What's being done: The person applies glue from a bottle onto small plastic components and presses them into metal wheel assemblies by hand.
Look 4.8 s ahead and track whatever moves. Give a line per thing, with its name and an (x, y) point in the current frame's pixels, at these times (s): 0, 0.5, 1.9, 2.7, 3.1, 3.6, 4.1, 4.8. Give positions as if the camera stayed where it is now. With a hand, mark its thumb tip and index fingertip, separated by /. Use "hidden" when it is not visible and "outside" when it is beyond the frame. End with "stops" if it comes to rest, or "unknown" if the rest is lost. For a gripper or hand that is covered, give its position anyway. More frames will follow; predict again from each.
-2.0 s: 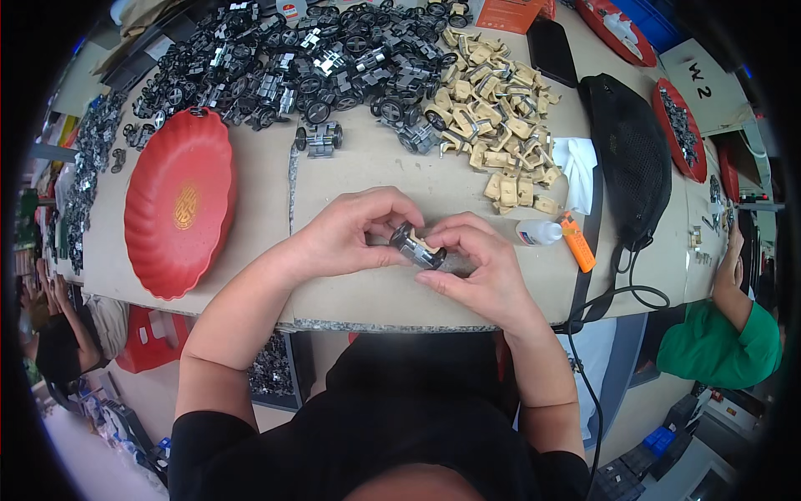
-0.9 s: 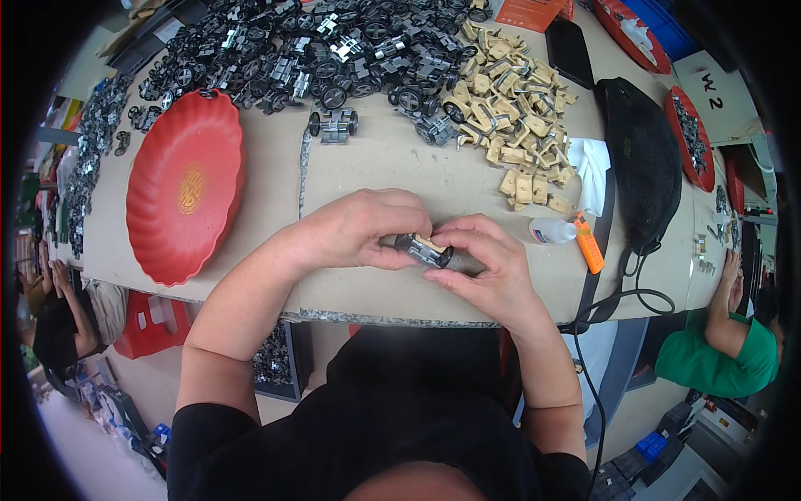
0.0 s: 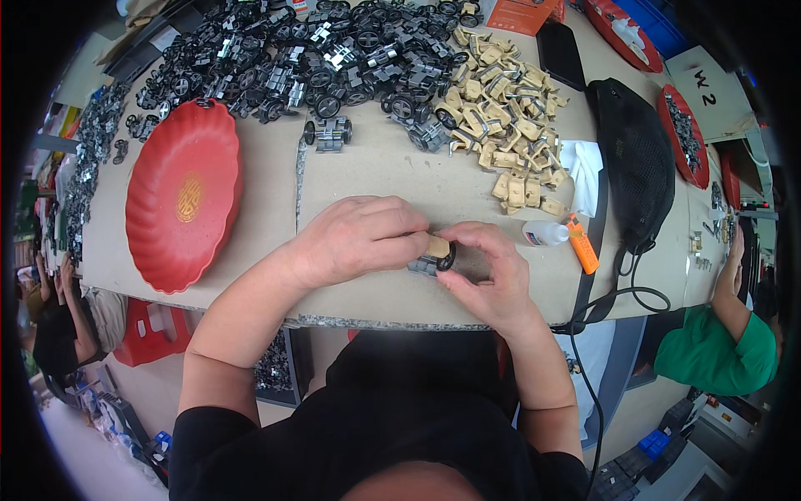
metal wheel assembly with black wheels: (427, 263) (424, 258) (428, 244) (430, 246) (430, 227) (429, 217) (427, 201) (425, 195)
tan plastic seat piece: (437, 247) (429, 249) (432, 233) (450, 239) (469, 219) (482, 223) (482, 228) (476, 230)
left hand: (404, 254)/(418, 243) (411, 269)/(419, 246) (407, 244)/(420, 240) (412, 248)/(435, 216) (411, 232)/(432, 198) (411, 225)/(428, 183) (418, 212)/(422, 158) (420, 213)/(421, 152)
right hand: (438, 275)/(457, 236) (437, 275)/(446, 247) (443, 264)/(448, 236) (450, 262)/(490, 208) (467, 242)/(516, 190) (478, 244)/(535, 208) (481, 253)/(525, 212) (495, 245)/(492, 224)

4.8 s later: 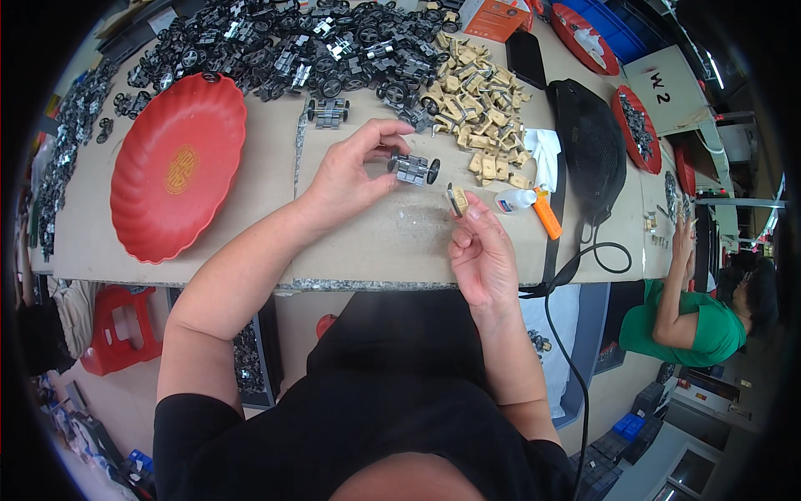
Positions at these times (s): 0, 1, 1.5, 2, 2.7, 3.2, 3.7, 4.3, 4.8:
metal wheel assembly with black wheels: (413, 169) (411, 170) (408, 170) (409, 171) (409, 173) (408, 180) stops
tan plastic seat piece: (457, 200) (450, 210) (460, 205) (472, 208) (481, 199) (478, 199) (478, 199) (432, 201) (424, 188)
right hand: (476, 210)/(470, 196) (448, 232)/(489, 199) (455, 230)/(498, 198) (467, 231)/(516, 204) (480, 223)/(520, 194) (482, 218)/(515, 190) (480, 220)/(513, 191) (436, 223)/(470, 186) (493, 226)/(487, 212)

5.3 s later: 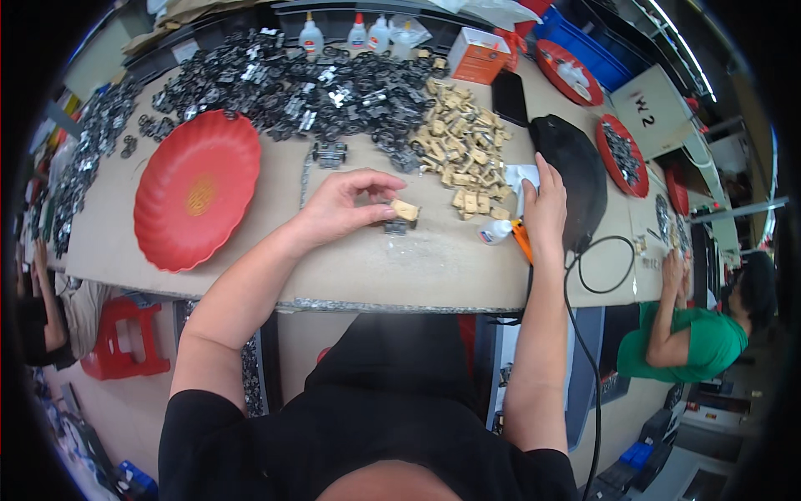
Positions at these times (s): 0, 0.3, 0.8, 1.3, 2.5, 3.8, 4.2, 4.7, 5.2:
tan plastic seat piece: (404, 210) (403, 218) (404, 249) (399, 262) (399, 261) (418, 257) (428, 266) (406, 235) (405, 244)
white tissue: (519, 182) (535, 195) (425, 257) (406, 266) (424, 279) (419, 285) (437, 296) (430, 266) (426, 262)
left hand: (392, 217)/(401, 190) (394, 223)/(407, 206) (399, 247)/(418, 235) (399, 254)/(415, 246) (397, 256)/(415, 249) (420, 253)/(434, 248) (428, 259)/(443, 255) (400, 228)/(412, 220) (399, 236)/(410, 226)
right hand: (533, 181)/(537, 172) (545, 193)/(548, 184) (441, 254)/(441, 244) (412, 279)/(411, 262) (418, 262)/(415, 266) (416, 250)/(419, 243) (435, 251)/(438, 247) (447, 253)/(460, 230) (411, 256)/(418, 241)

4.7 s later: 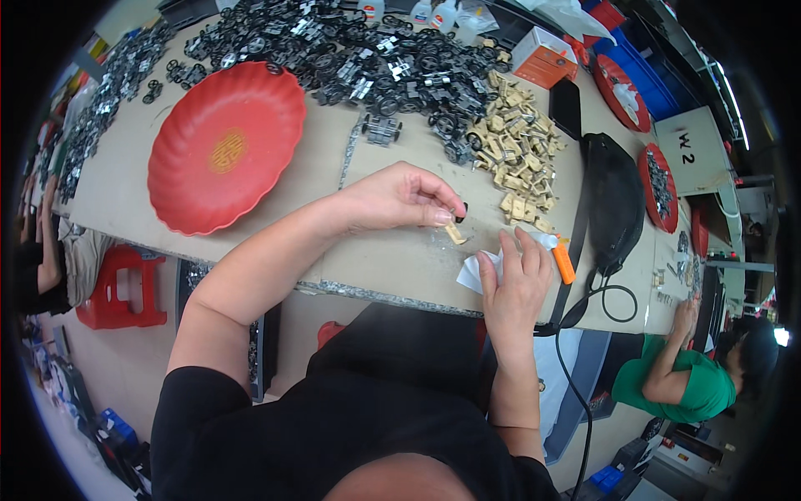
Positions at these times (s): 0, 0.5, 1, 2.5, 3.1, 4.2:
metal wheel assembly with black wheels: (453, 205) (453, 205) (453, 205) (457, 235) (460, 241) (451, 249)
tan plastic seat piece: (454, 233) (451, 243) (449, 241) (490, 211) (482, 219) (460, 243)
left hand: (450, 226)/(462, 218) (448, 234)/(458, 224) (450, 230)/(456, 224) (441, 246)/(466, 210) (434, 246)/(479, 214) (437, 260)/(469, 216)
right hand: (488, 257)/(506, 236) (454, 256)/(466, 242) (457, 257)/(458, 246) (507, 226)/(496, 216) (495, 234)/(489, 226) (477, 255)/(469, 248)

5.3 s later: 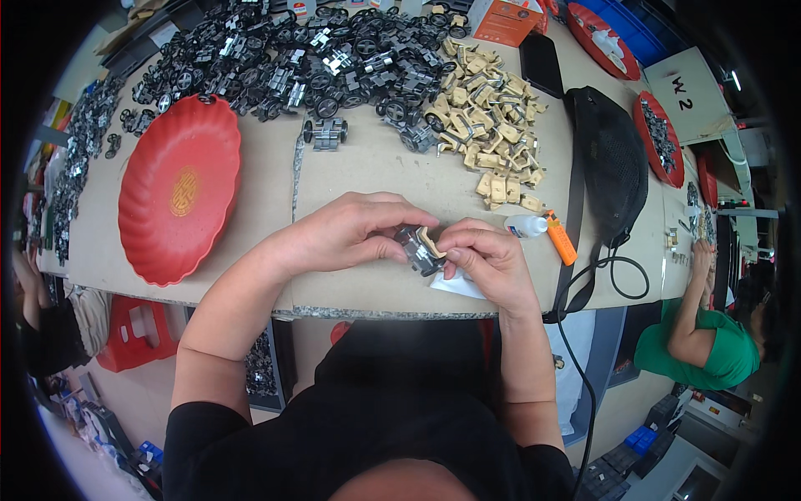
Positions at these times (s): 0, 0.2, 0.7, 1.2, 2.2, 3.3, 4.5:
metal wheel assembly with black wheels: (419, 252) (417, 251) (414, 254) (413, 258) (411, 258) (420, 256) (421, 269)
left hand: (408, 267)/(434, 227) (408, 266)/(434, 225) (402, 270)/(431, 230) (402, 272)/(429, 236) (400, 268)/(423, 236) (404, 268)/(426, 238) (401, 280)/(399, 260)
right hand: (449, 256)/(437, 247) (448, 256)/(436, 248) (449, 257)/(433, 252) (452, 262)/(433, 257) (452, 259)/(429, 254) (427, 283)/(435, 250) (425, 280)/(430, 257)

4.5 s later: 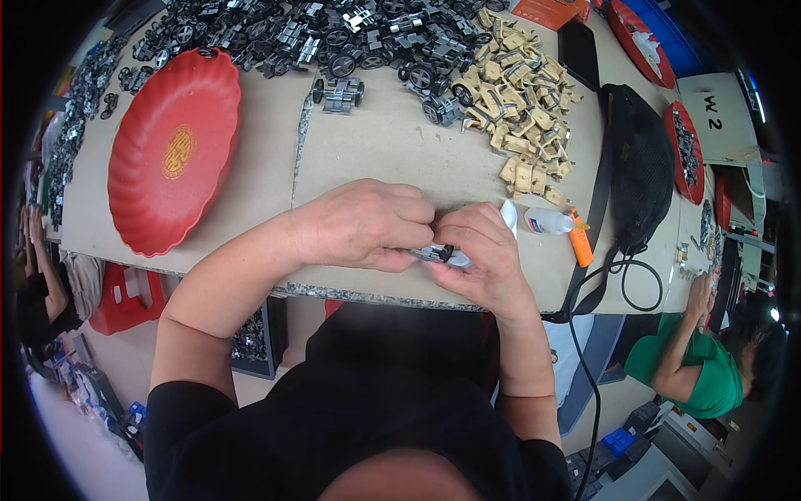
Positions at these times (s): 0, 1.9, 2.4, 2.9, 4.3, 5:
left hand: (409, 262)/(409, 241) (414, 261)/(429, 239) (413, 261)/(427, 240) (415, 262)/(429, 241) (422, 262)/(443, 231) (418, 264)/(431, 239)

